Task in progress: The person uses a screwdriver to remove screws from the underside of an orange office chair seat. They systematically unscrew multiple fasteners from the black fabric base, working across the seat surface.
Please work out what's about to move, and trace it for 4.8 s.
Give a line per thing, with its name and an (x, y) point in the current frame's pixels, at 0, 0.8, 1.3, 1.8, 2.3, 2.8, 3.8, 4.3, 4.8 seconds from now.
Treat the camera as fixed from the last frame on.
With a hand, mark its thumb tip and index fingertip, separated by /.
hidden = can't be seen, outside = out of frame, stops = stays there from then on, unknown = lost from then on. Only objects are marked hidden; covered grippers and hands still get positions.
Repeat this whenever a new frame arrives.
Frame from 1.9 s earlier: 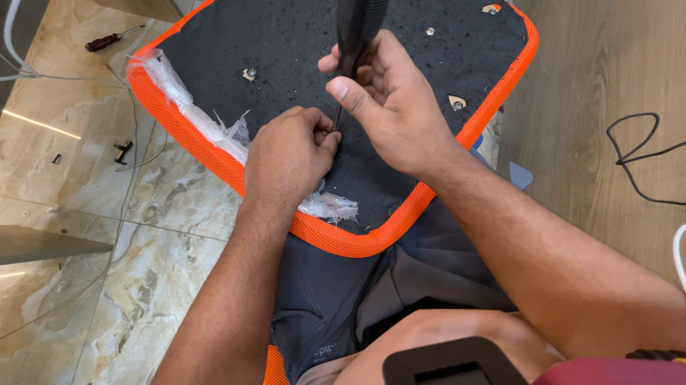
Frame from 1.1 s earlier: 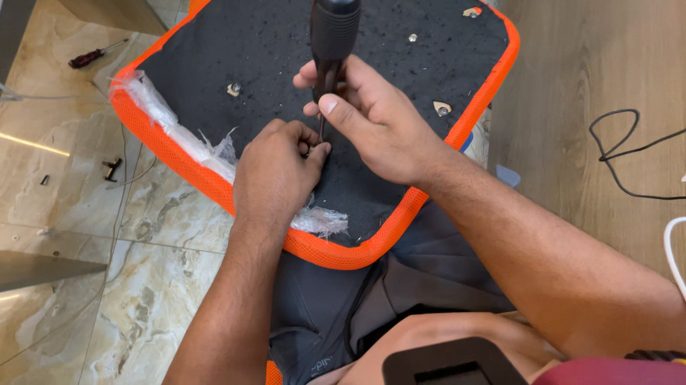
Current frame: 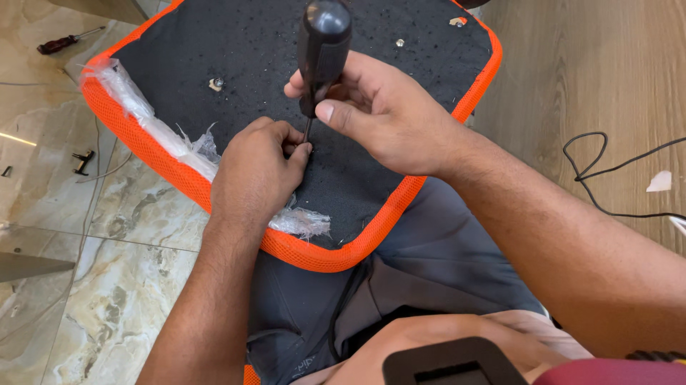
large black-handled screwdriver: (319, 70) (337, 50) (341, 55) (344, 53) (357, 78) (358, 63) (342, 57) (351, 53) (359, 45)
left hand: (308, 147)/(298, 149) (312, 141)/(304, 136) stops
right hand: (326, 116)/(304, 82) (314, 95)/(316, 57) (318, 98)/(319, 58) (314, 96)/(316, 47) (328, 114)/(321, 80) (339, 102)/(331, 54) (331, 102)/(321, 69) (334, 94)/(328, 60) (333, 79)/(336, 63)

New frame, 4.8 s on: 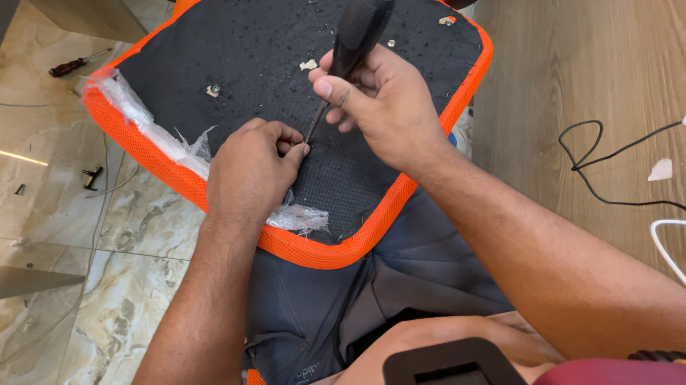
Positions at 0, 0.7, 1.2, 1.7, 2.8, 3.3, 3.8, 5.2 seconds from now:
large black-handled screwdriver: (349, 51) (354, 58) (350, 58) (324, 59) (317, 54) (323, 54) (314, 60) (307, 58)
right hand: (324, 85)/(327, 70) (340, 90)/(333, 51) (327, 98)/(331, 63) (315, 94)/(301, 60) (309, 87)/(300, 45) (313, 89)/(307, 52) (307, 100)/(298, 57) (309, 95)/(284, 55)

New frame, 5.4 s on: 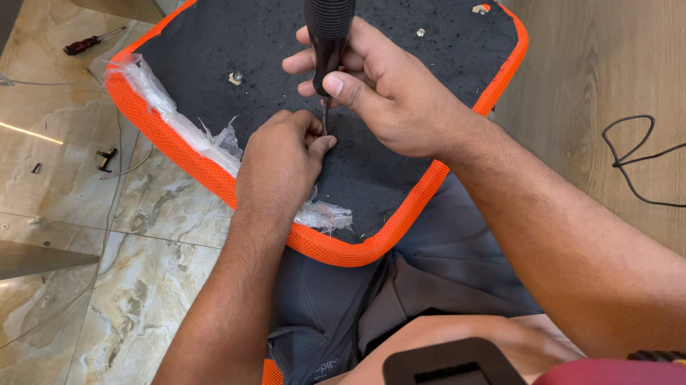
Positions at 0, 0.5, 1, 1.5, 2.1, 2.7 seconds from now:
right hand: (330, 79)/(307, 31) (312, 95)/(317, 59) (316, 96)/(324, 62) (314, 105)/(316, 68) (317, 99)/(311, 62) (320, 87)/(307, 47)

